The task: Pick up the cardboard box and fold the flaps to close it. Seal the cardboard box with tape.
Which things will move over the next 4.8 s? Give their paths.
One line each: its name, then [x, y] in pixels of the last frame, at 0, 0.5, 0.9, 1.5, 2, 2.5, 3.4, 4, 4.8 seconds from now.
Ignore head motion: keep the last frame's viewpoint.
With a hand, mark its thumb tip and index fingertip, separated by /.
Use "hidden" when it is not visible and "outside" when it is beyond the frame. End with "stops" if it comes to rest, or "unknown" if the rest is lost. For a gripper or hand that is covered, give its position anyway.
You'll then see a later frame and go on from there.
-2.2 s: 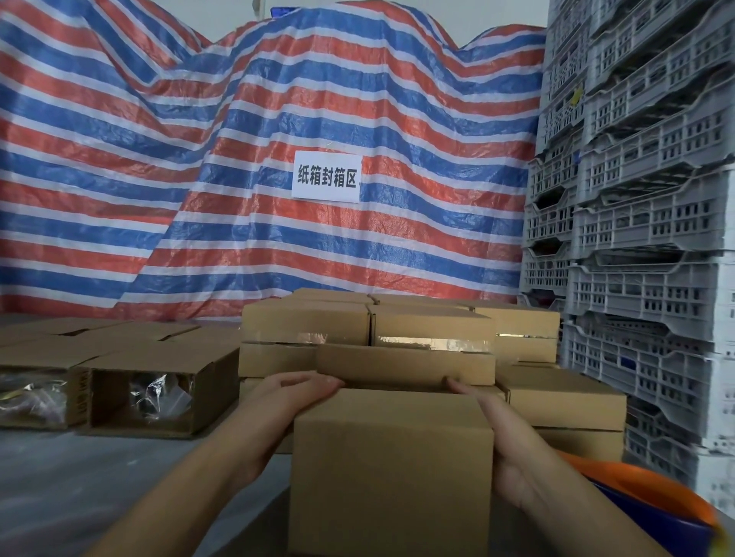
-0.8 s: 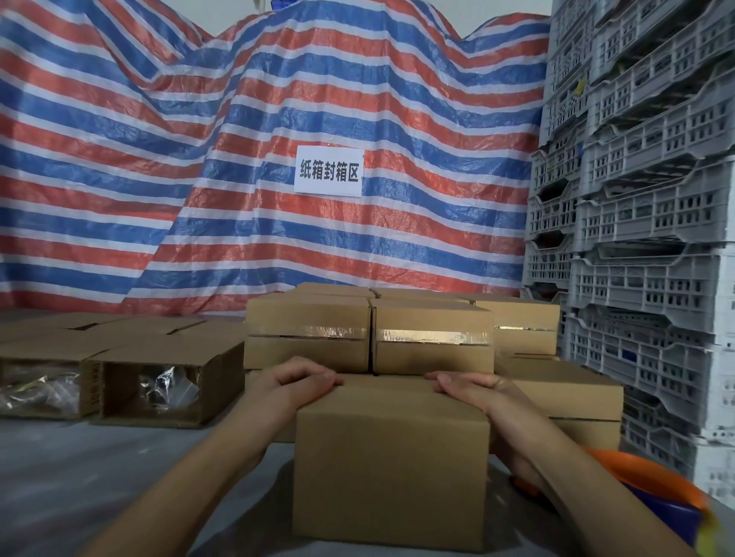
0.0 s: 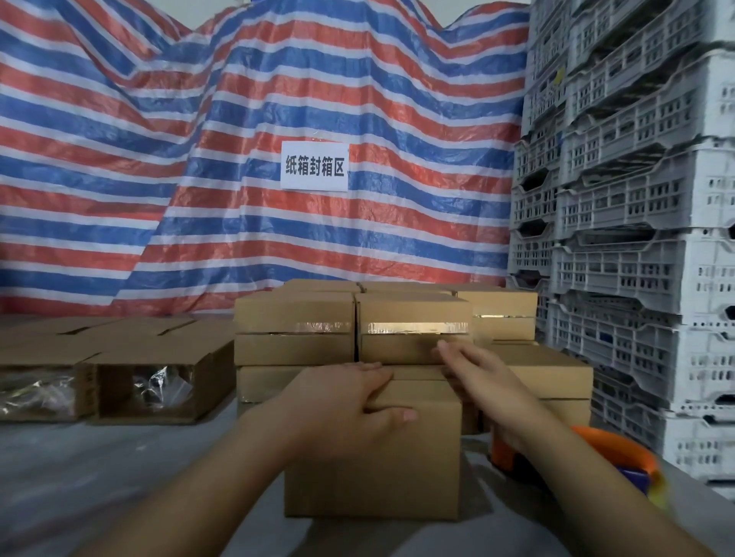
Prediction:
brown cardboard box: [374, 446] [374, 464] [374, 470] [374, 466] [374, 466] [374, 466] [374, 466] [375, 468] [371, 476]
orange and blue tape dispenser: [597, 462] [558, 465] [558, 437] [420, 331] [411, 338] [437, 337] [397, 350] stops
left hand: [413, 411]/[399, 361] [422, 426]/[403, 370] [392, 354]/[401, 379] [313, 301]/[363, 351] [332, 300]/[347, 313] [322, 328]/[324, 347] [266, 389]/[261, 396] [296, 406]/[302, 433] [313, 370]/[301, 401]
right hand: [437, 341]/[427, 358] [515, 429]/[555, 441] [521, 396]/[578, 439] [389, 262]/[390, 299] [375, 270]/[380, 303] [388, 281]/[384, 296] [328, 310]/[360, 328] [322, 316]/[358, 333] [323, 320]/[362, 337]

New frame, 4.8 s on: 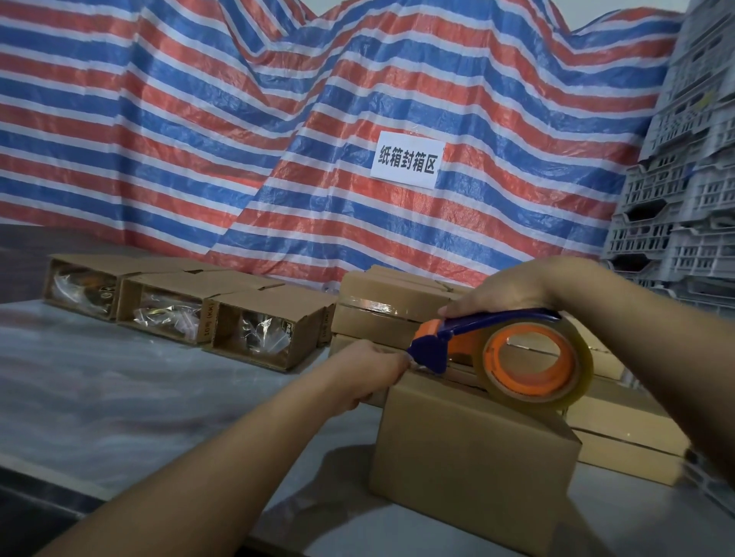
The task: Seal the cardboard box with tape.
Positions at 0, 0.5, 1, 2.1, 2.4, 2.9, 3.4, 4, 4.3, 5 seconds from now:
orange and blue tape dispenser: [512, 353] [611, 398] [612, 404] outside [696, 488] [649, 514] [684, 522] stops
left hand: [415, 352]/[401, 376] [414, 349]/[402, 374] [523, 429]/[486, 382] [598, 466]/[566, 388] [597, 467]/[579, 407] [597, 464]/[583, 411] [594, 469]/[571, 382] [465, 345]/[447, 299] [435, 380]/[406, 343] [442, 369]/[430, 392]
right hand: [433, 309]/[462, 333] [522, 337]/[551, 369] [532, 341]/[564, 379] [663, 384]/[708, 437] [605, 443]/[656, 433] [607, 470]/[676, 515] [565, 357]/[524, 365] [568, 397]/[537, 402] [548, 438]/[553, 391] [541, 374]/[523, 431]

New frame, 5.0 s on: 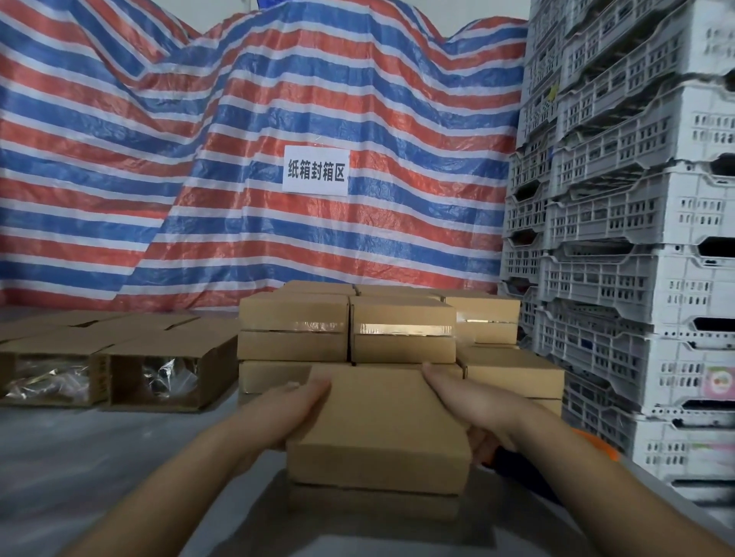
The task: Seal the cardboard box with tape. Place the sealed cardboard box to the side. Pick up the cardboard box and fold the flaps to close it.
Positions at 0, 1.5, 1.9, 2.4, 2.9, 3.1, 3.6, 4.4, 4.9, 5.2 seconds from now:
brown cardboard box: [379, 436] [528, 336] [504, 334] stops
left hand: [330, 376]/[326, 400] [513, 283]/[474, 307] [489, 284]/[463, 317] [452, 266]/[447, 286] [340, 339]/[323, 395] [332, 393]/[327, 405] [297, 380]/[293, 392] [102, 314]/[100, 358] [102, 369]/[96, 344] [101, 354]/[89, 333]
right hand: [422, 359]/[421, 413] [604, 295]/[562, 314] [568, 291]/[532, 307] [586, 276]/[569, 292] [396, 344]/[392, 375] [357, 382]/[362, 415] [342, 391]/[351, 425] [145, 328]/[148, 298] [185, 363]/[183, 349] [186, 361]/[179, 351]

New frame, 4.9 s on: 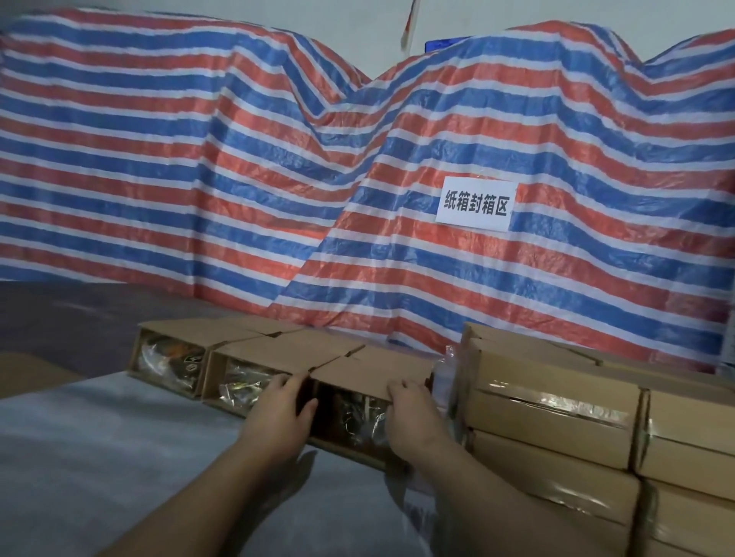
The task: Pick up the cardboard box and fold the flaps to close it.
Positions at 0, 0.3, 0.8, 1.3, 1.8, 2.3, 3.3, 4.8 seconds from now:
brown cardboard box: [362, 411] [361, 410] [389, 437] [519, 543] outside outside outside outside
left hand: [314, 397]/[307, 365] [317, 380]/[305, 354] [334, 328]/[347, 350] [500, 427]/[481, 434] [667, 442]/[674, 478] [576, 430]/[665, 494] [693, 490]/[730, 535] outside/[678, 460]
right hand: [389, 408]/[384, 390] [396, 408]/[388, 393] [444, 375]/[430, 381] [580, 434]/[567, 424] outside outside outside outside

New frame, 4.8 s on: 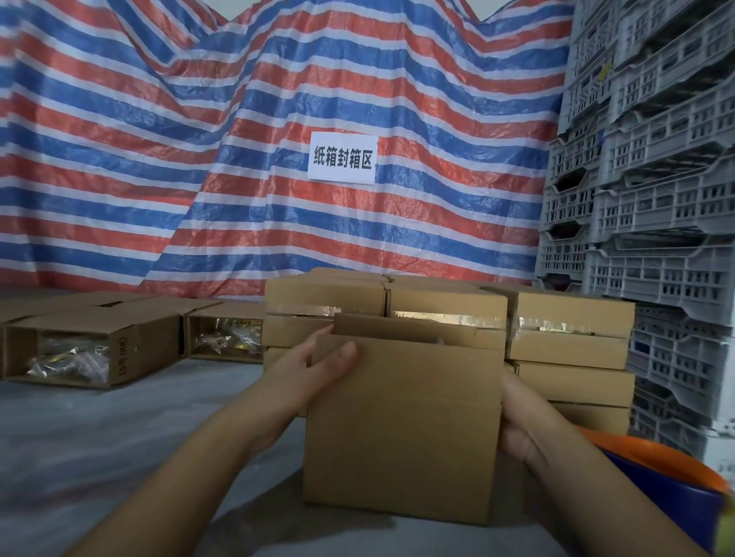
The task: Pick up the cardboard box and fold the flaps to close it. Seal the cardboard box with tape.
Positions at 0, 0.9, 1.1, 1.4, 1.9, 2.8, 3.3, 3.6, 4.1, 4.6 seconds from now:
orange and blue tape dispenser: [655, 485] [655, 485] [655, 485] [655, 485] [655, 485] [624, 480] [588, 355] [484, 292] [440, 309] [429, 311]
brown cardboard box: [403, 420] [399, 426] [399, 428] [399, 435] [399, 434] [401, 440] [400, 444] [400, 437] stops
left hand: [360, 349]/[364, 328] [347, 360]/[362, 340] [349, 360]/[348, 326] [353, 362]/[358, 339] [362, 346]/[364, 359] [468, 414]/[440, 357] [470, 391]/[433, 360] [392, 312]/[411, 341] [350, 276]/[390, 318] [361, 303]/[370, 308]
right hand: [443, 357]/[431, 379] [452, 347]/[431, 359] [464, 329]/[441, 332] [457, 337]/[439, 350] [449, 349]/[436, 353] [571, 435]/[631, 472] [569, 307]/[574, 368] [477, 225]/[453, 271] [418, 248]/[420, 286] [411, 248]/[411, 281]

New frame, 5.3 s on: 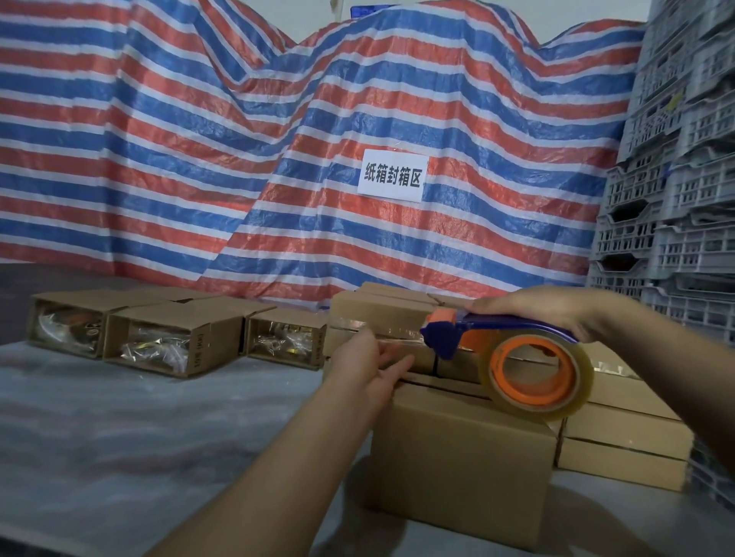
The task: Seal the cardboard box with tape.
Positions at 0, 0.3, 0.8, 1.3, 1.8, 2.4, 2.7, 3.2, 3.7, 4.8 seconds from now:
orange and blue tape dispenser: [517, 361] [505, 363] [495, 366] [491, 366] [494, 365] [566, 381] [567, 385] [596, 376] [611, 403] [722, 440]
left hand: [385, 338]/[385, 332] [359, 355]/[361, 366] [363, 367]/[357, 380] [376, 382]/[372, 401] [399, 357]/[390, 382] [396, 366]/[386, 383] [411, 340]/[406, 361] [454, 411]/[433, 372] [528, 436]/[479, 382] [569, 458]/[540, 392]
right hand: [462, 306]/[464, 329] [442, 314]/[458, 337] [430, 322]/[450, 340] [427, 328]/[442, 341] [425, 318]/[448, 337] [499, 336]/[498, 340] [485, 342]/[504, 362] [510, 327]/[544, 355] [526, 347]/[536, 371] [615, 361]/[635, 407]

